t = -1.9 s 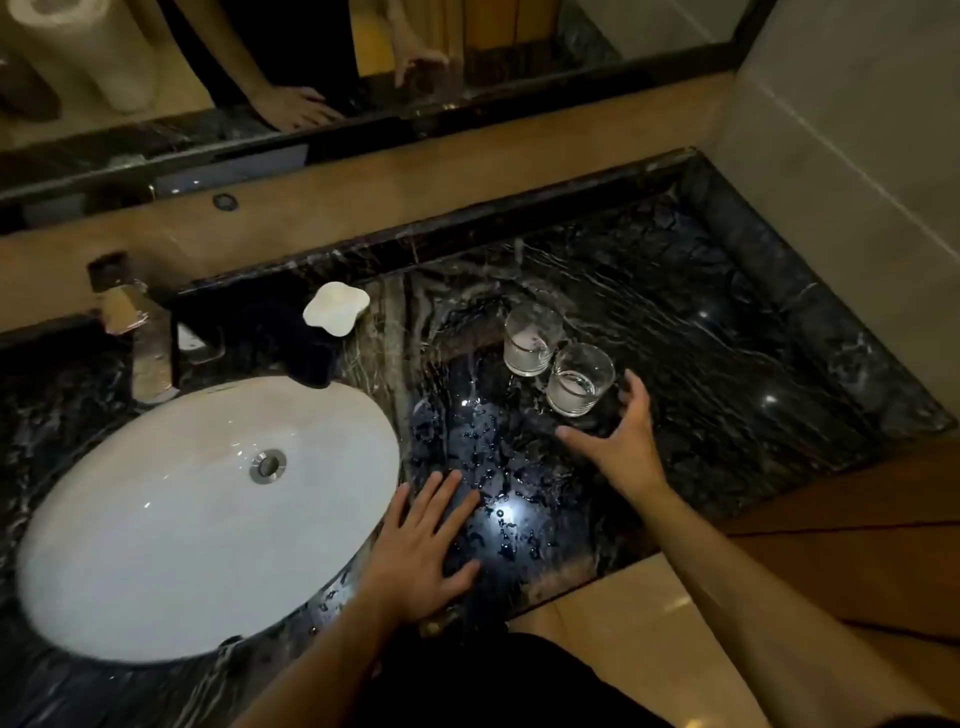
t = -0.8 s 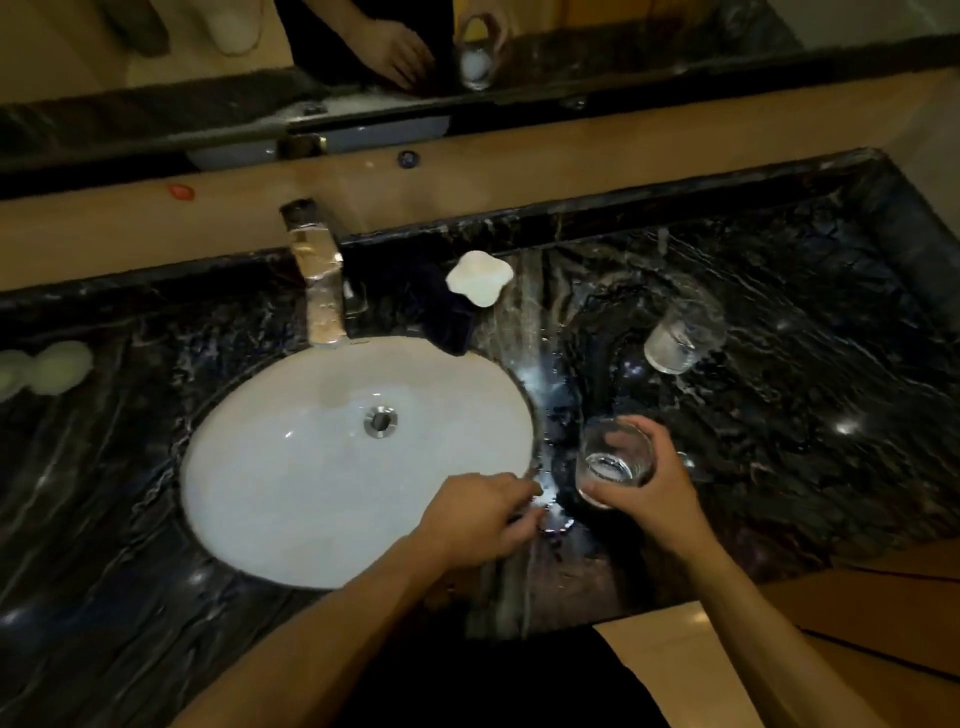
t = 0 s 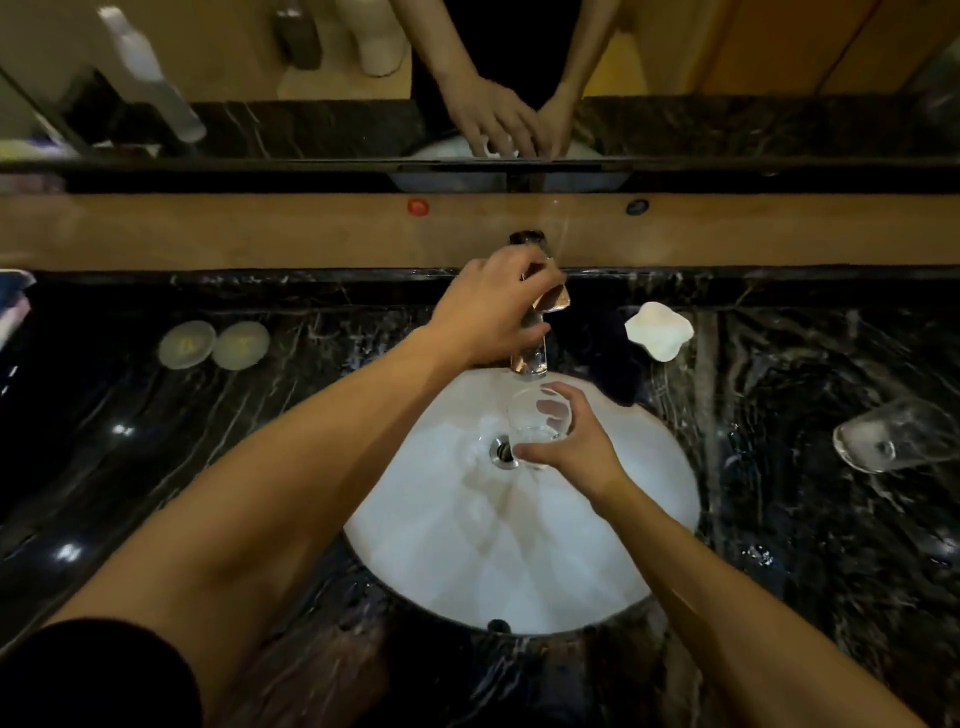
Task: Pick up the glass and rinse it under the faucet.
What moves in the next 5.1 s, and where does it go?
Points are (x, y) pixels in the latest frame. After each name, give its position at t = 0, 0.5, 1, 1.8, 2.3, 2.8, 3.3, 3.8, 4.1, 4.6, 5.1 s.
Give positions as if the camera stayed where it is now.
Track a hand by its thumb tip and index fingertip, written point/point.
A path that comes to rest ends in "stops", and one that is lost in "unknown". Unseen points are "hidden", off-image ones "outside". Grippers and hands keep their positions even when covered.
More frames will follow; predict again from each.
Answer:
clear drinking glass: (540, 420) (530, 404) (530, 408) (518, 420) (531, 411) (521, 479) (520, 464) (530, 411) (531, 428) (522, 408) (525, 426)
chrome faucet lever handle: (543, 288) (546, 274) stops
left hand: (541, 324)/(558, 267) (549, 292)/(552, 261) (445, 324)/(430, 287) (316, 472)/(298, 444) stops
right hand: (512, 453)/(542, 390) (506, 428)/(536, 368) (505, 432)/(532, 371) (500, 431)/(526, 388) (507, 430)/(533, 380) (507, 452)/(516, 449) (507, 436)/(521, 432) (501, 425)/(530, 376) (515, 417)/(527, 395) (495, 417)/(524, 373) (511, 431)/(520, 395)

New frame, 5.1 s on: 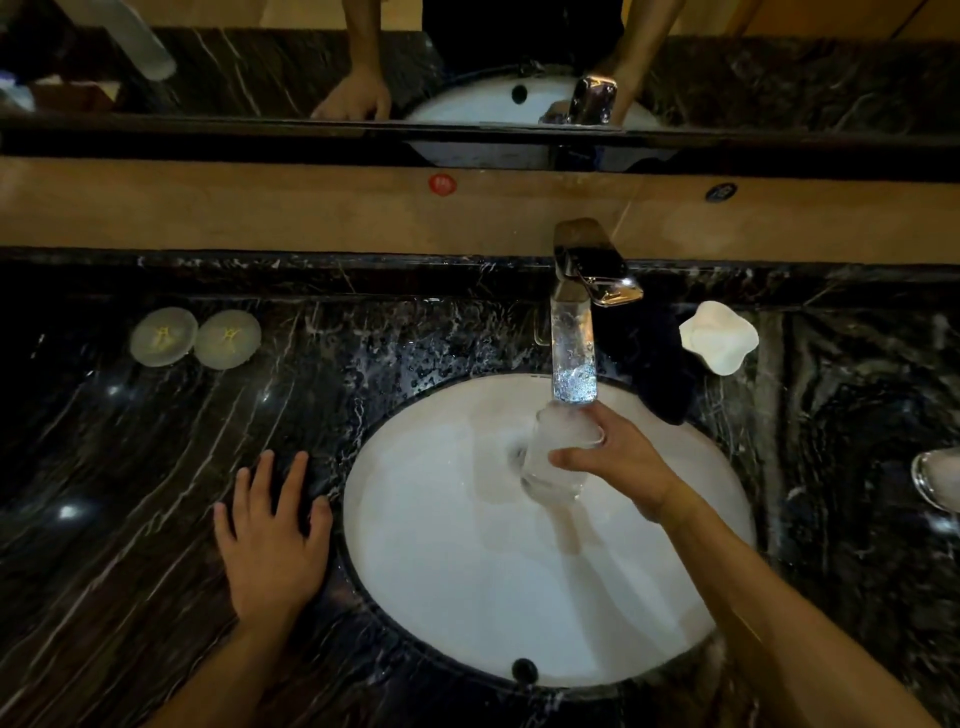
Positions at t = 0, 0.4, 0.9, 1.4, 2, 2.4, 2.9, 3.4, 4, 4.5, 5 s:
clear drinking glass: (562, 450) (553, 413) (557, 448) (574, 421) (559, 410) (581, 439) (564, 410) (565, 475) (552, 488) (563, 419) (561, 421)
right hand: (546, 457)/(555, 410) (525, 437)/(555, 385) (545, 459)/(556, 407) (544, 439)/(576, 375) (526, 431)/(561, 372) (563, 430)/(577, 391) (528, 429)/(559, 372) (573, 434)/(569, 439) (555, 443)/(540, 460) (534, 434)/(569, 381) (529, 439)/(559, 385)

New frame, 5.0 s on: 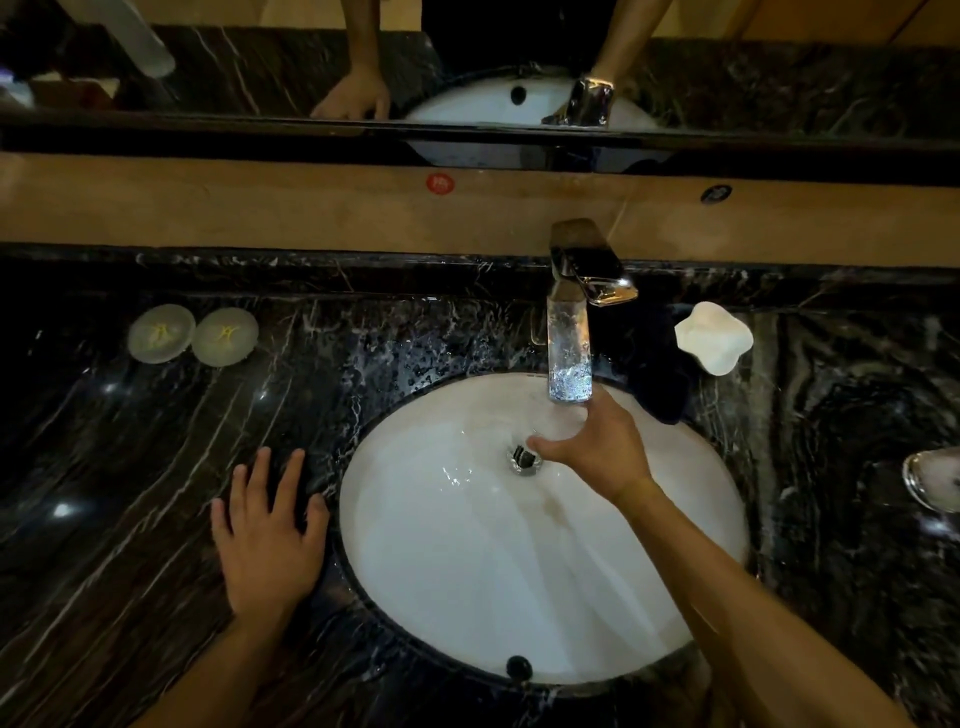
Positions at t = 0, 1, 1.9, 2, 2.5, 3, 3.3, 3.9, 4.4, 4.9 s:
clear drinking glass: (557, 420) (547, 445) (544, 433) (551, 430) (573, 430) (568, 417) (551, 442) (573, 503) (691, 502) (820, 511)
left hand: (315, 498)/(293, 460) (315, 498)/(293, 460) (315, 498)/(293, 459) (314, 498)/(294, 459) (315, 498)/(293, 459) (316, 499)/(293, 459) (316, 500)/(295, 460) (317, 501)/(295, 459) (320, 506)/(295, 463) (358, 557)/(324, 505)
right hand: (525, 437)/(555, 384) (532, 462)/(559, 407) (547, 413)/(551, 400) (560, 406)/(554, 407) (596, 400)/(552, 433) (562, 404)/(588, 397) (531, 471)/(559, 408) (575, 478)/(536, 521) (685, 506)/(746, 457) (797, 516)/(868, 477)

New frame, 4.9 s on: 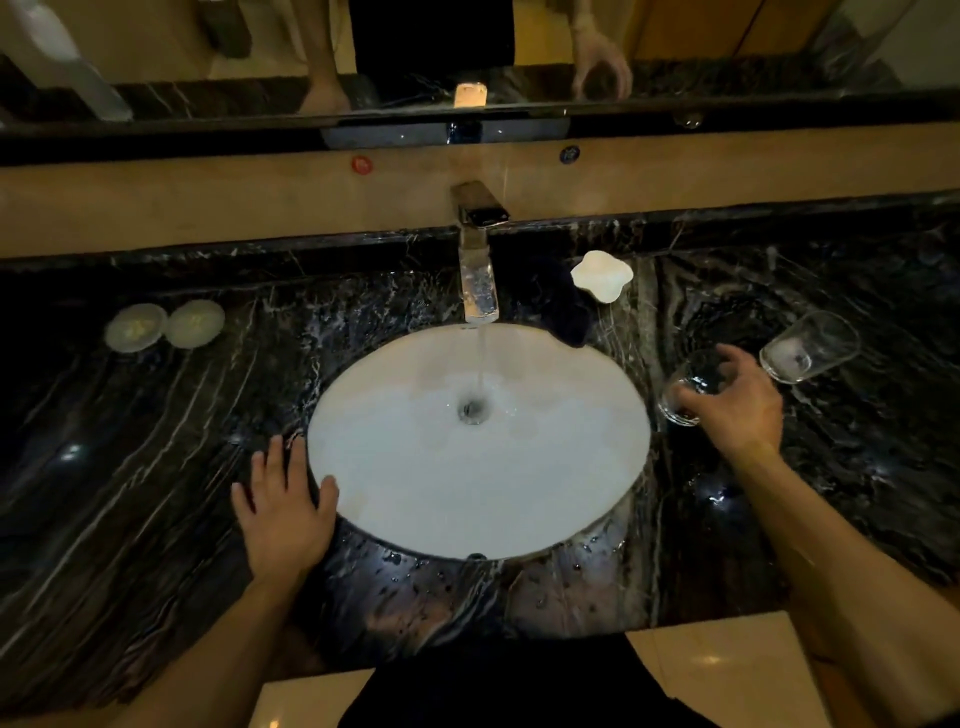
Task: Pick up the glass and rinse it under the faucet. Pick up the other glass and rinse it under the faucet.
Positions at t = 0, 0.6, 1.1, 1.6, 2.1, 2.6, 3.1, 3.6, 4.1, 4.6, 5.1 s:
clear drinking glass: (807, 347) (807, 347) (807, 347) (793, 351) (785, 446) (585, 449) (500, 354) (483, 364) (493, 349) (494, 348) (477, 393)
left hand: (326, 478)/(294, 446) (427, 483)/(410, 447) (707, 555)/(718, 498) (708, 561)/(720, 497) (667, 572)/(680, 514) (491, 468)/(486, 447) (485, 240)/(483, 190) (490, 231)/(484, 209) (357, 355)/(337, 324) (304, 431)/(276, 406) (303, 432)/(275, 405)
right hand: (668, 386)/(715, 350) (673, 389)/(723, 343) (805, 387)/(865, 359) (782, 365)/(814, 332) (770, 467)/(791, 417) (571, 485)/(585, 416) (485, 380)/(502, 321) (468, 379)/(482, 325) (479, 372)/(493, 311) (475, 367)/(496, 309) (468, 371)/(472, 364)

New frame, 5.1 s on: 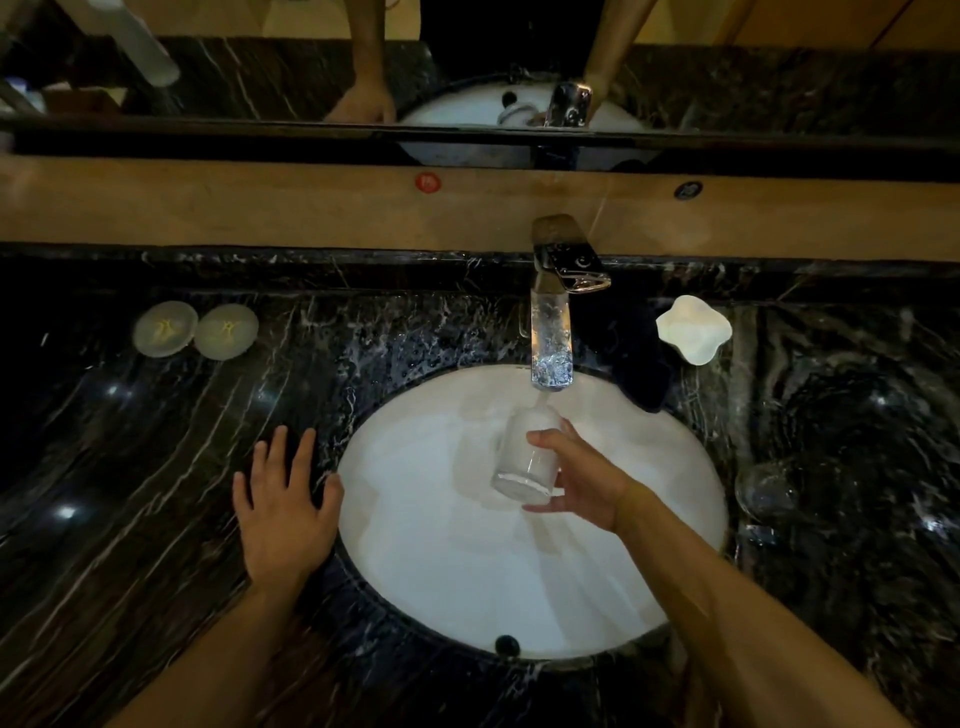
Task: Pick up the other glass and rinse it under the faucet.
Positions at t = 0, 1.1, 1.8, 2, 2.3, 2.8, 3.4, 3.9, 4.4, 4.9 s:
clear drinking glass: (530, 455) (534, 406) (538, 441) (537, 433) (530, 412) (534, 436) (561, 404) (523, 419) (559, 402) (528, 422)
right hand: (525, 441)/(527, 420) (548, 368)/(529, 405) (521, 436)/(537, 413) (513, 461)/(541, 402) (509, 442)/(537, 380) (519, 464)/(524, 405) (534, 429)/(564, 370) (508, 458)/(522, 391) (531, 428)/(565, 368) (511, 458)/(525, 397)

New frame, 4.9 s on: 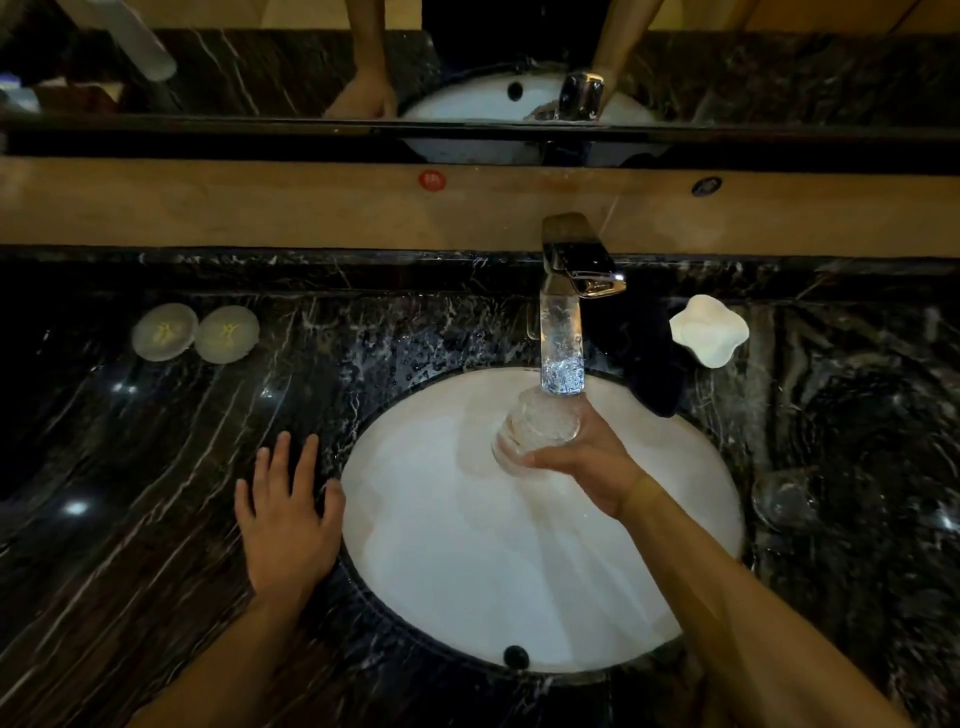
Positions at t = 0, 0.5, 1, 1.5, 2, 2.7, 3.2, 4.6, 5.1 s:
clear drinking glass: (537, 429) (568, 405) (539, 426) (573, 434) (569, 493) (589, 514) (656, 534) outside outside
chrome faucet lever handle: (588, 264) (588, 264) (588, 264) (588, 264) (588, 264) (588, 264) (585, 276) (624, 297) (624, 297)
left hand: (332, 483)/(307, 445) (332, 484)/(307, 445) (331, 483)/(306, 443) (332, 485)/(307, 445) (333, 486)/(308, 446) (349, 479)/(320, 441) (606, 351)/(617, 266) (805, 695)/(805, 613) (788, 696)/(791, 623)
right hand: (520, 467)/(534, 402) (542, 432)/(574, 367) (515, 458)/(542, 389) (545, 444)/(576, 388) (569, 457)/(545, 483) (595, 473)/(584, 497) (618, 562)/(670, 494) outside outside

